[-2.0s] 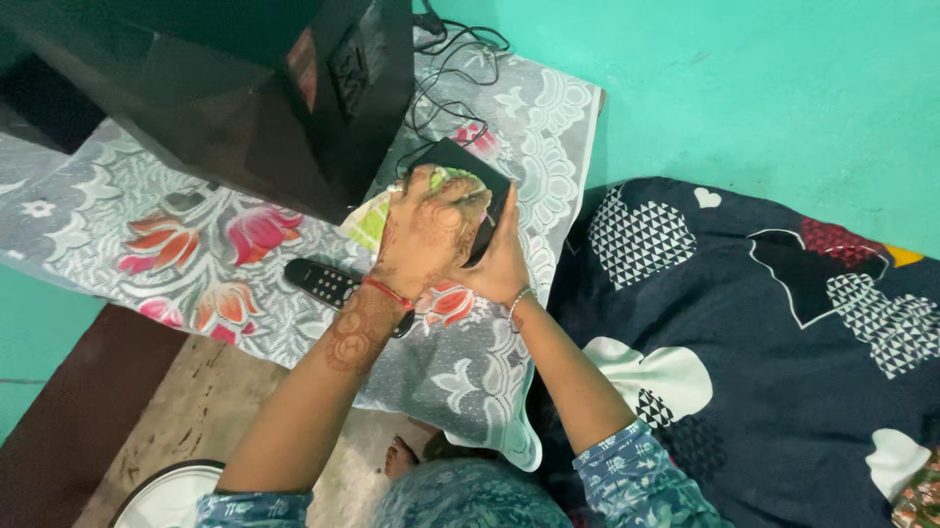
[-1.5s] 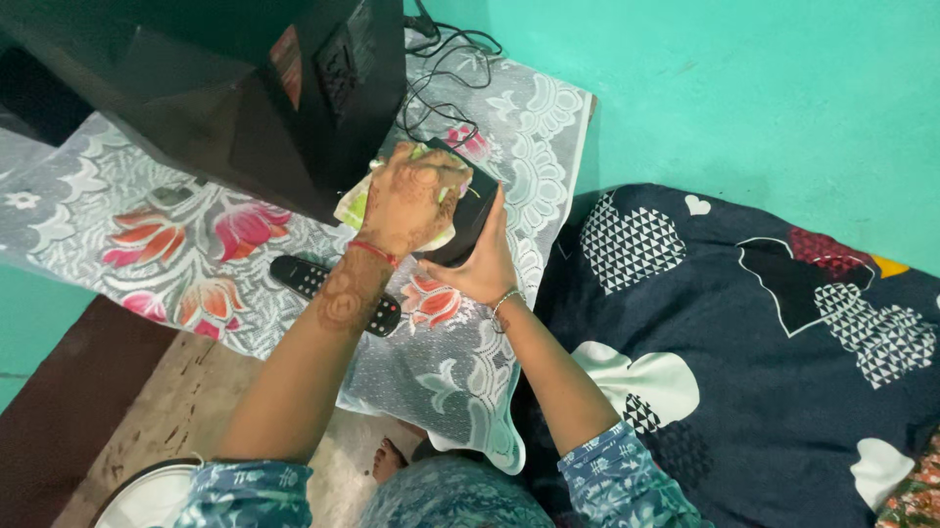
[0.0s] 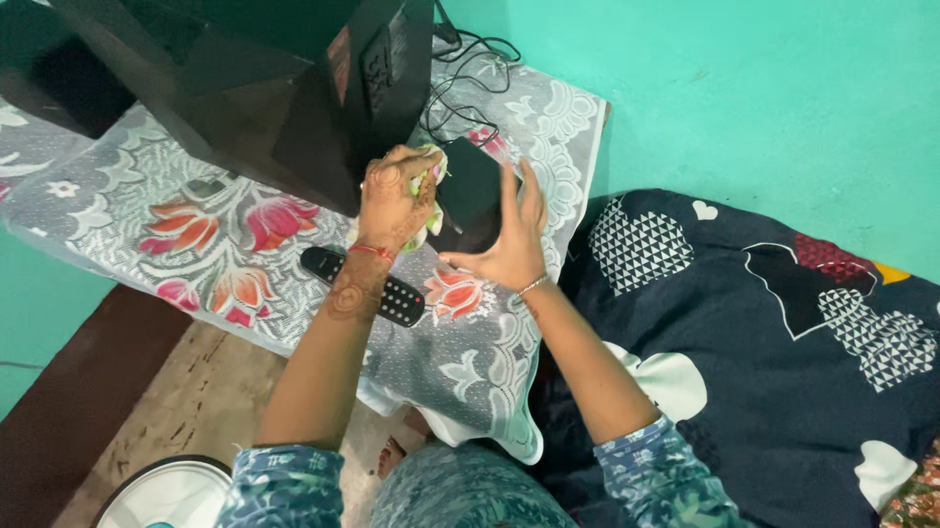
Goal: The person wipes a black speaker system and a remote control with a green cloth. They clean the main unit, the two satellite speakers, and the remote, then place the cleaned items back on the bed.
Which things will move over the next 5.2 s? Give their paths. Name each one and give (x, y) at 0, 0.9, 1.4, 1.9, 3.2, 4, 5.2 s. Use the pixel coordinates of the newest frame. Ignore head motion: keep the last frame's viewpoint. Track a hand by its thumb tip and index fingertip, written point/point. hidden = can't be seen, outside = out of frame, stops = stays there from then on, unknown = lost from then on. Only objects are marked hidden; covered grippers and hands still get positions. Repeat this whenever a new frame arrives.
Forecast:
green and white cloth: (421, 198) (425, 181) (408, 179) (370, 191) (422, 225) (425, 242) (417, 239)
left hand: (433, 173)/(441, 155) (446, 153)/(448, 142) (438, 159)/(441, 153) (436, 193)/(438, 189) (417, 178)/(416, 168) (430, 200)/(431, 188) (453, 221)/(461, 204)
right hand: (444, 258)/(514, 164) (439, 235)/(472, 135) (436, 231)/(470, 136) (438, 237)/(471, 140) (455, 250)/(465, 139) (457, 246)/(462, 135) (468, 239)/(460, 134)

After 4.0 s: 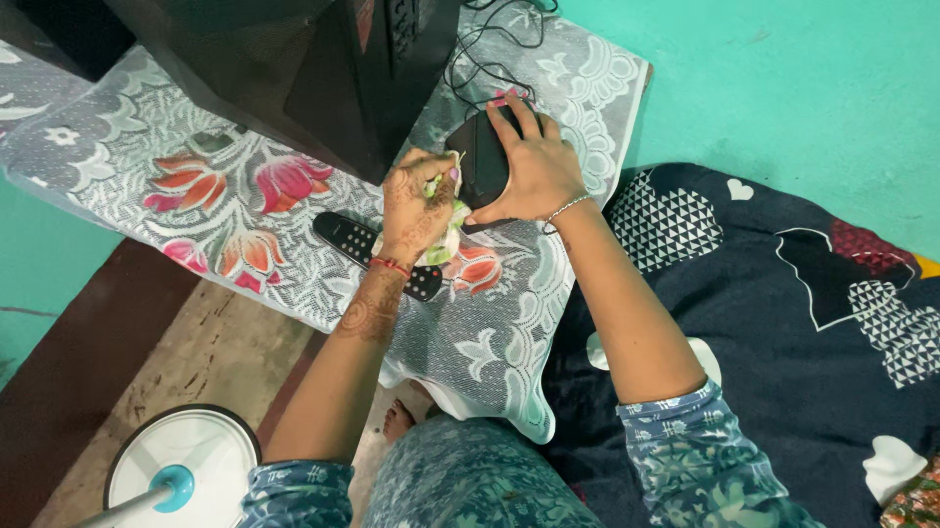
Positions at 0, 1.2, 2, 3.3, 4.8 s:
green and white cloth: (444, 220) (436, 217) (442, 238) (440, 176) (473, 171)
small black satellite speaker: (483, 166) (478, 160) (492, 161) (503, 169) (505, 180)
left hand: (451, 174)/(454, 161) (477, 199)/(487, 181) (440, 208)/(443, 188) (528, 210)/(529, 202) (520, 210)/(533, 185)
right hand: (477, 226)/(491, 104) (489, 220)/(489, 103) (460, 183)/(501, 100) (477, 229)/(555, 165) (470, 234)/(553, 168)

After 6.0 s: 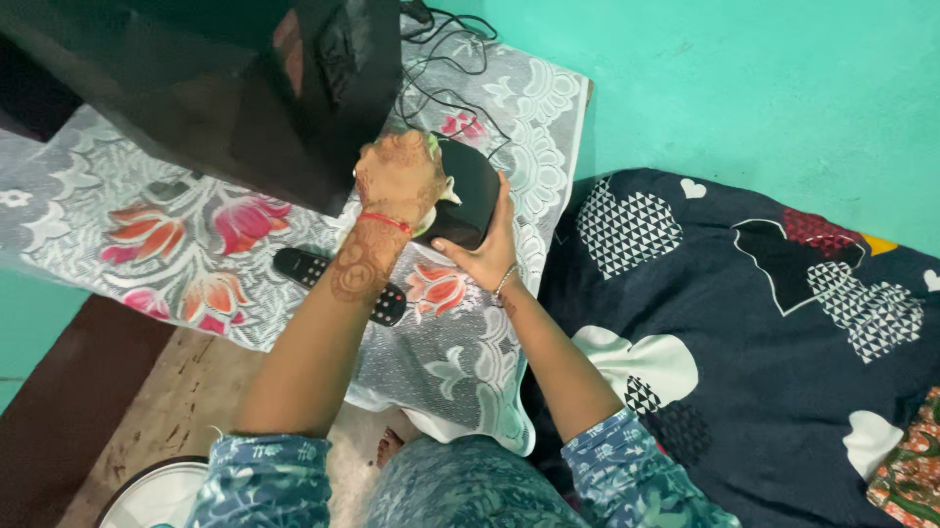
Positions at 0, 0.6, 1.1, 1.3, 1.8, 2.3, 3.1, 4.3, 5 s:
green and white cloth: (427, 191) (384, 227) (377, 242) (371, 249) (368, 201) (395, 212) (391, 179) (361, 216) (327, 198)
small black satellite speaker: (460, 194) (440, 193) (436, 203) (437, 212) (425, 209) (432, 210) (430, 223) (427, 206) (427, 208)
left hand: (439, 150)/(418, 154) (395, 184)/(378, 184) (386, 197)/(376, 184) (380, 204)/(370, 192) (392, 195)/(391, 162) (406, 231)/(435, 204) (449, 190)/(471, 169) (385, 209)/(385, 174) (394, 210)/(407, 197)
right hand: (434, 245)/(503, 172) (487, 209)/(473, 190) (458, 203)/(458, 181) (446, 224)/(490, 164) (418, 261)/(475, 165) (421, 270)/(481, 177) (421, 267)/(480, 182) (416, 262)/(477, 174) (419, 261)/(478, 173)

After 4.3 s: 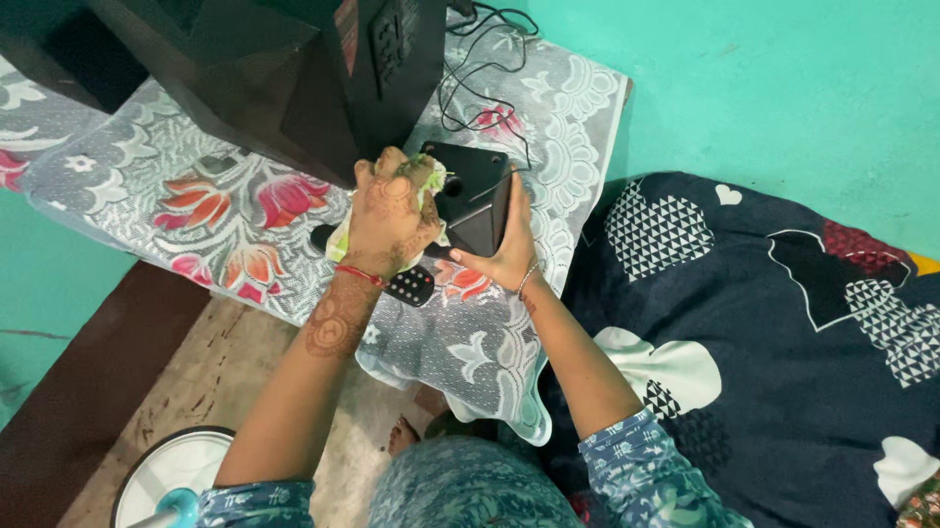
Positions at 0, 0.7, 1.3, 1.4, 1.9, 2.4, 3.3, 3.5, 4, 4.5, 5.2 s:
green and white cloth: (404, 205) (372, 187) (362, 159) (371, 138) (392, 119) (424, 213) (406, 183) (406, 199) (405, 212) (420, 197) (411, 189)
small black satellite speaker: (467, 198) (467, 200) (471, 202) (468, 207) (472, 204) (478, 202) (468, 194) (464, 190) (467, 197) (472, 212) (494, 171)
left hand: (428, 200)/(430, 164) (437, 201)/(451, 189) (443, 176)/(442, 158) (448, 174)/(458, 160) (450, 189)/(468, 173) (455, 186)/(438, 163) (441, 183)/(442, 156) (411, 163)/(397, 148) (401, 181)/(387, 164) (450, 200)/(443, 157) (414, 189)/(414, 151)
right hand: (453, 255)/(519, 169) (456, 254)/(521, 167) (458, 254)/(522, 168) (458, 255)/(525, 170) (464, 256)/(529, 170) (460, 256)/(527, 170) (454, 247)/(522, 162) (455, 245)/(524, 163) (474, 203)/(506, 174) (505, 185)/(451, 220) (563, 157)/(474, 176)

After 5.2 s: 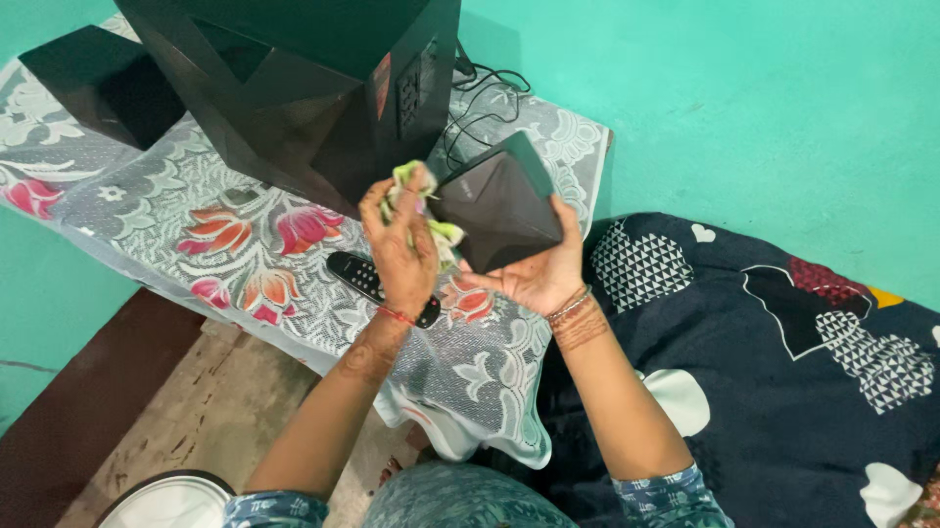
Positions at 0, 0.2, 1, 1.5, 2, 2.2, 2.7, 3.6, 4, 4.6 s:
green and white cloth: (423, 214) (465, 234) outside outside outside outside outside (76, 3) (72, 23) (86, 50)
small black satellite speaker: (496, 202) (526, 154) outside outside outside outside outside outside stops
small black satellite speaker: (103, 85) (103, 85) (103, 85) (103, 85) (103, 85) (103, 85) (103, 85) (124, 46) (121, 46) (140, 60)
left hand: (426, 215)/(429, 181) (455, 192)/(454, 172) outside outside outside outside outside (122, 7)/outside (143, 30)/(155, 13) (84, 1)/outside
right hand: (560, 191)/(478, 206) (605, 158)/(514, 154) outside outside outside outside outside (101, 66)/outside (74, 78)/outside (95, 87)/(155, 6)

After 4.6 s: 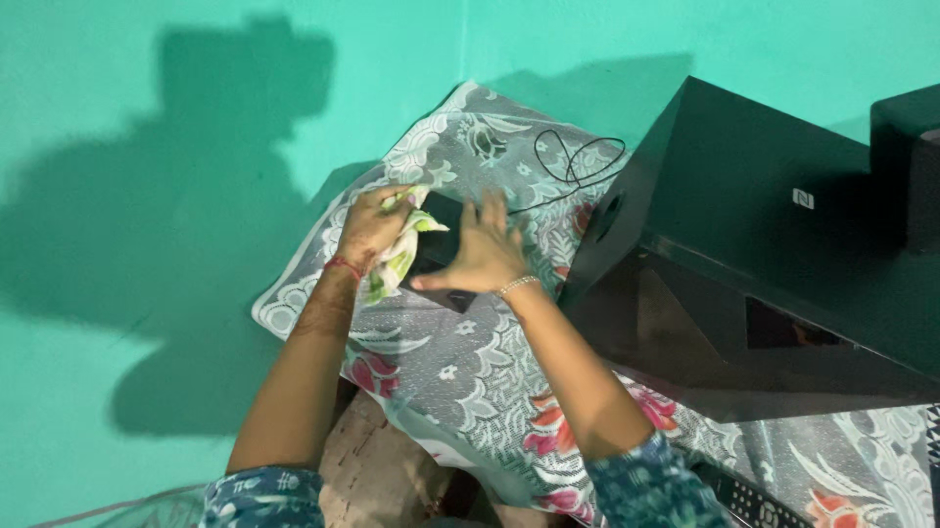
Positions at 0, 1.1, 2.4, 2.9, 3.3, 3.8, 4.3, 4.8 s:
green and white cloth: (401, 242) (420, 243) (425, 243) (396, 258) (414, 294) (432, 250) (436, 225) (436, 253)
small black satellite speaker: (442, 246) (467, 262) (460, 254) (454, 254) (473, 243) (471, 253) (476, 257) (471, 243)
left hand: (414, 200)/(415, 188) (468, 228)/(476, 211) (449, 217)/(459, 207) (401, 221)/(410, 212) (407, 249)/(413, 240) (445, 216)/(440, 189) (503, 233)/(506, 218) (456, 282)/(477, 256)
right hand: (423, 291)/(476, 201) (438, 294)/(496, 222) (436, 290)/(491, 215) (453, 286)/(495, 217) (505, 221)/(474, 226) (462, 292)/(507, 227) (452, 298)/(517, 236) (455, 294)/(516, 229)

